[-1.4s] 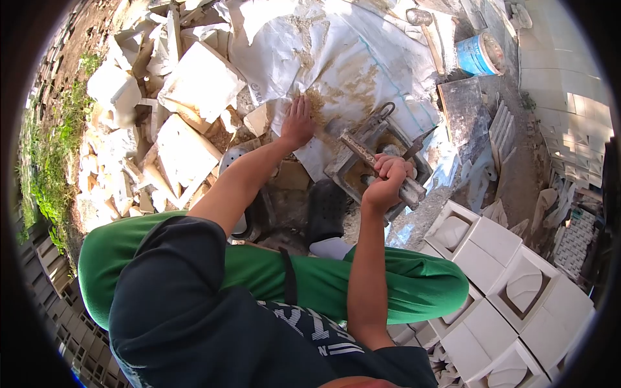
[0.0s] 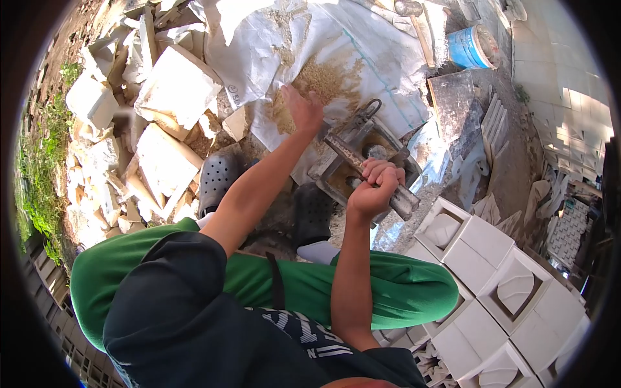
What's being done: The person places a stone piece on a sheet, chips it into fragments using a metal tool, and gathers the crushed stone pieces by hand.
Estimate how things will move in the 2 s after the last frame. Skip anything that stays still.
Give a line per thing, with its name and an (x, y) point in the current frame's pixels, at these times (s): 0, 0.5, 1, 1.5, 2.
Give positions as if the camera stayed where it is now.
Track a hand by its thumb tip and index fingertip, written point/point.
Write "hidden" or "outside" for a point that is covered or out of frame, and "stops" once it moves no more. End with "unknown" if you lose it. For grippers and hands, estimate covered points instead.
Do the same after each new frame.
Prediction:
left hand: (317, 91)/(290, 83) (328, 91)/(306, 81) (320, 85)/(285, 83) (312, 111)/(277, 115) (317, 113)/(287, 114)

